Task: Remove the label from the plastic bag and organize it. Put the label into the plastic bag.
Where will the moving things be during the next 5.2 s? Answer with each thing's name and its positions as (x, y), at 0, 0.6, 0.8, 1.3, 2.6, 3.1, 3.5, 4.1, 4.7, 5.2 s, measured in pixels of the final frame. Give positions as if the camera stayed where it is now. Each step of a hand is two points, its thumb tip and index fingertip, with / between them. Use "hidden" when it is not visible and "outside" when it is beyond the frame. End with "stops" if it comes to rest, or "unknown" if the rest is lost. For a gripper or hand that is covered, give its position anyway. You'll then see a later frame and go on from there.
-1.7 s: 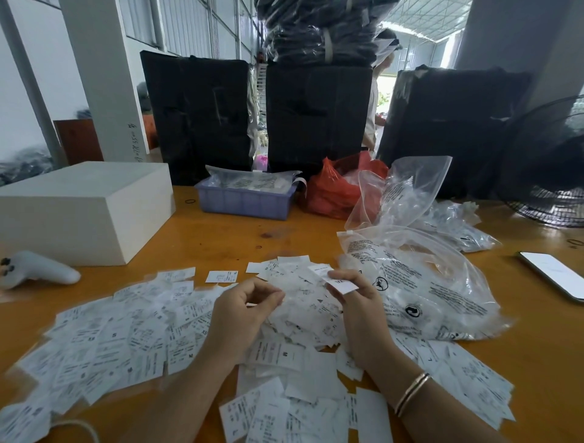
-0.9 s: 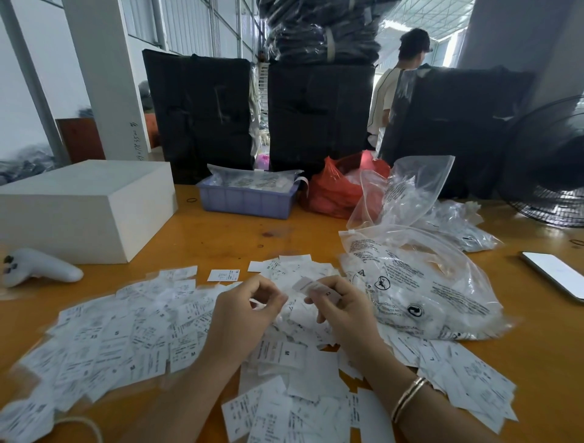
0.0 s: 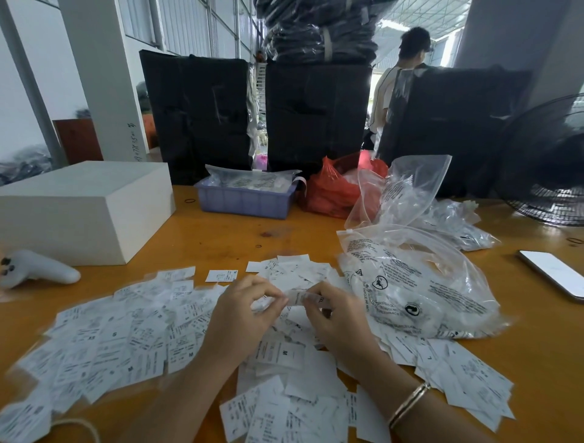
white printed label: (306, 298) (303, 304) (293, 310) (288, 302) (244, 290) hidden hidden hidden hidden hidden
small clear plastic sleeve: (285, 300) (292, 310) (291, 312) (288, 303) (244, 291) hidden hidden hidden hidden hidden
small clear plastic sleeve: hidden hidden hidden hidden hidden hidden hidden (318, 248) (286, 299) (260, 290)
left hand: (286, 299)/(285, 296) (295, 306)/(293, 300) (289, 299)/(289, 294) (280, 287)/(280, 285) (260, 284)/(253, 280) (295, 314)/(300, 305) (298, 317)/(303, 312) (291, 293)/(288, 276) (280, 294)/(285, 294) (250, 273)/(254, 276)
right hand: (305, 294)/(305, 304) (315, 289)/(312, 286) (305, 295)/(299, 275) (301, 299)/(292, 289) (326, 269)/(317, 262) (392, 263)/(397, 269) (385, 265)/(389, 273) (321, 245)/(322, 251) (292, 303)/(288, 294) (290, 308)/(289, 300)

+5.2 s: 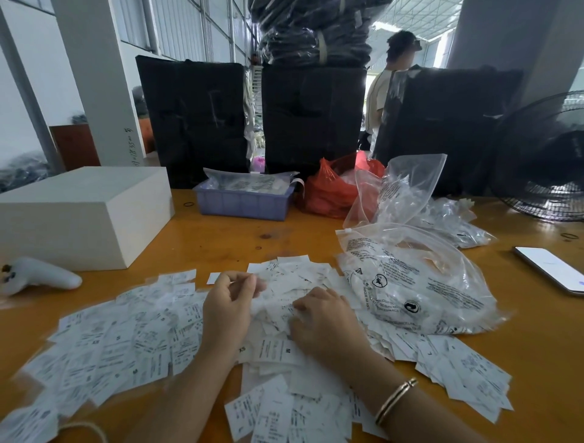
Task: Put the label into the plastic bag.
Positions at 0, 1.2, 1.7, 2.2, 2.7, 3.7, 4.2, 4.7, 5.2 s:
white printed label: hidden (293, 296) (298, 291) (312, 286) (308, 290) (299, 296) (293, 303) (307, 288) (296, 297)
small clear plastic sleeve: (262, 290) (281, 297) (289, 295) (287, 290) (290, 292) (293, 297) (292, 303) (300, 289) (292, 297)
left hand: (251, 275)/(255, 277) (278, 291)/(273, 284) (291, 293)/(292, 297) (284, 292)/(282, 284) (282, 291)/(282, 277) (284, 296)/(286, 286) (289, 296)/(287, 283) (285, 293)/(284, 281) (278, 285)/(276, 275)
right hand: (291, 308)/(290, 300) (288, 296)/(282, 299) (290, 299)/(292, 306) (306, 287)/(309, 278) (301, 291)/(310, 261) (307, 287)/(306, 281) (296, 297)/(291, 293) (309, 287)/(307, 274) (297, 297)/(296, 283)

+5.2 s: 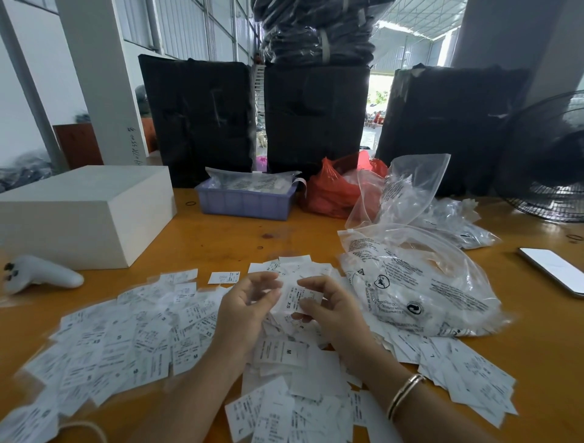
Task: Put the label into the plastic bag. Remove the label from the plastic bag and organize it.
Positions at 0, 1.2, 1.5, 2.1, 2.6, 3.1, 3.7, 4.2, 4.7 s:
white printed label: (297, 298) (289, 297) (278, 284) hidden hidden hidden hidden hidden hidden
small clear plastic sleeve: (294, 298) (289, 298) (278, 285) hidden hidden hidden hidden hidden hidden
small clear plastic sleeve: hidden hidden hidden hidden hidden (291, 293) (277, 289) (284, 291) (283, 294)
left hand: (280, 285)/(278, 276) (293, 299)/(285, 288) (276, 289)/(276, 278) (218, 294)/(229, 275) (293, 317)/(304, 314) (291, 293)/(289, 283) (269, 287)/(271, 275) (285, 289)/(281, 286) (278, 285)/(279, 276)
right hand: (299, 297)/(298, 283) (295, 304)/(284, 304) (319, 291)/(305, 275) (386, 275)/(394, 281) (401, 249)/(400, 268) (294, 290)/(290, 293) (289, 317)/(286, 297) (321, 284)/(304, 275) (293, 300)/(287, 299)

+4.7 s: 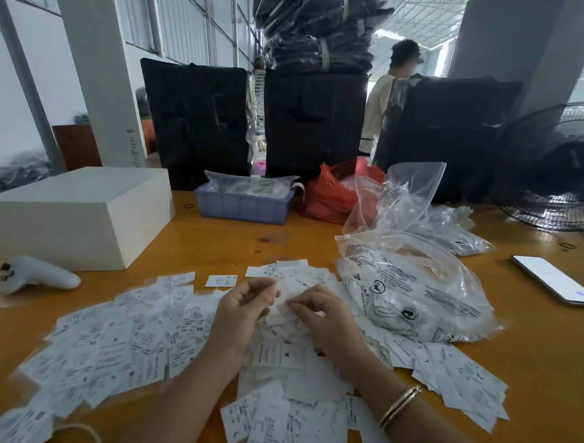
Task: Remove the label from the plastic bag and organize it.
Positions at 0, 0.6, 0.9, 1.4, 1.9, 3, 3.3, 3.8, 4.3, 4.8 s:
white printed label: hidden hidden hidden hidden (301, 297) (301, 296) (290, 296) (282, 304) (289, 305) (308, 282)
small clear plastic sleeve: (280, 298) (269, 299) (270, 295) (277, 297) (290, 304) (290, 297) (288, 297) (282, 304) (287, 303) (299, 286)
left hand: (275, 288)/(276, 280) (259, 278)/(258, 267) (263, 280)/(267, 277) (274, 293)/(272, 285) (294, 308)/(292, 299) (286, 301)/(286, 288) (286, 302)/(284, 284) (279, 297)/(278, 281) (281, 296)/(284, 279) (276, 294)/(277, 281)
right hand: (290, 304)/(284, 303) (274, 313)/(274, 292) (272, 318)/(274, 301) (296, 303)/(294, 318) (301, 292)/(306, 291) (294, 298)/(292, 302) (292, 299)/(284, 277) (288, 303)/(283, 300) (290, 297)/(292, 312) (308, 285)/(306, 288)

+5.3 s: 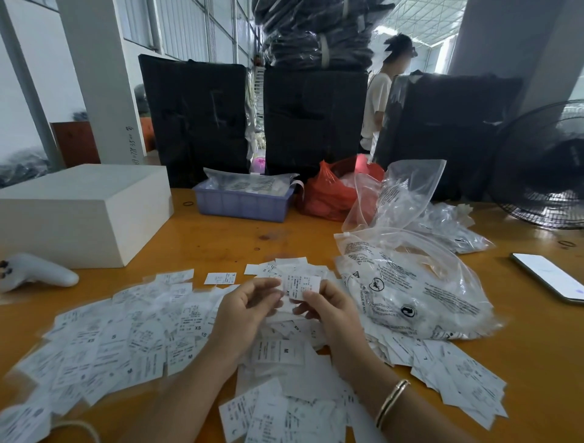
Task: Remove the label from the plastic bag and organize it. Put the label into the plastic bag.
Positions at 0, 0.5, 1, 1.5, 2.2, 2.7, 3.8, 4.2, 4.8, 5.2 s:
white printed label: (302, 286) (296, 293) (287, 292) (284, 297) (238, 286) hidden hidden hidden hidden hidden
small clear plastic sleeve: (297, 287) (293, 293) (286, 293) (284, 297) (238, 287) hidden hidden hidden hidden hidden
white printed label: hidden hidden hidden hidden hidden hidden hidden hidden (305, 292) (318, 271)
small clear plastic sleeve: hidden hidden hidden hidden hidden hidden (281, 295) (268, 296) (283, 301) (290, 306)
left hand: (279, 292)/(280, 281) (282, 295)/(281, 281) (276, 290)/(272, 275) (281, 293)/(278, 279) (245, 278)/(245, 272) (231, 292)/(234, 278) (284, 292)/(283, 283) (266, 284)/(266, 288) (283, 295)/(277, 298) (292, 307)/(290, 307)
right hand: (300, 292)/(298, 295) (291, 295)/(294, 310) (300, 298)/(301, 294) (289, 302)/(288, 291) (308, 281)/(301, 273) (388, 267)/(392, 261) (282, 286)/(278, 292) (289, 301)/(280, 284) (308, 284)/(312, 312) (314, 274)/(305, 286)

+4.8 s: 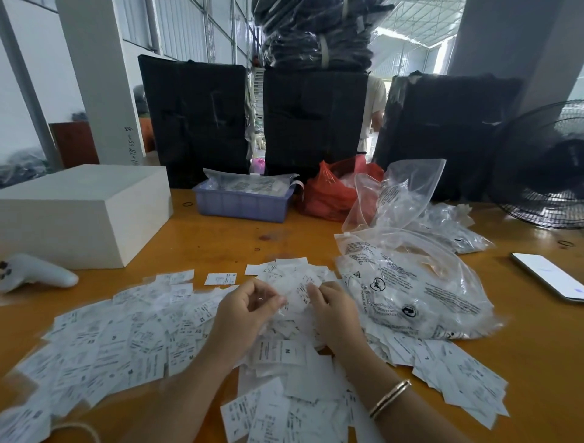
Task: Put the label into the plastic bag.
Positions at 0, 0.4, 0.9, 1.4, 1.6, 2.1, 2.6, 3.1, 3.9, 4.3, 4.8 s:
white printed label: (306, 292) (319, 271) (302, 283) (312, 279) (310, 280) (297, 290) (299, 288) (309, 278) (303, 281) (308, 278) (298, 291)
small clear plastic sleeve: (284, 301) (291, 306) (294, 309) (296, 305) (297, 305) (288, 299) (286, 297) (290, 300) (291, 302) (292, 302) (286, 303)
left hand: (284, 296)/(279, 298) (293, 307)/(291, 307) (298, 312)/(293, 309) (294, 306)/(291, 306) (295, 306)/(293, 306) (285, 294)/(288, 301) (281, 292)/(286, 296) (281, 292)/(290, 293) (284, 291)/(293, 294) (283, 292)/(292, 293) (281, 288)/(285, 291)
right hand: (309, 285)/(313, 312) (315, 274)/(306, 286) (295, 283)/(296, 288) (306, 279)/(303, 279) (303, 280)/(301, 282) (297, 292)/(306, 309) (298, 288)/(297, 298) (308, 280)/(305, 287) (300, 282)/(301, 295) (305, 279)/(305, 293) (294, 293)/(292, 299)

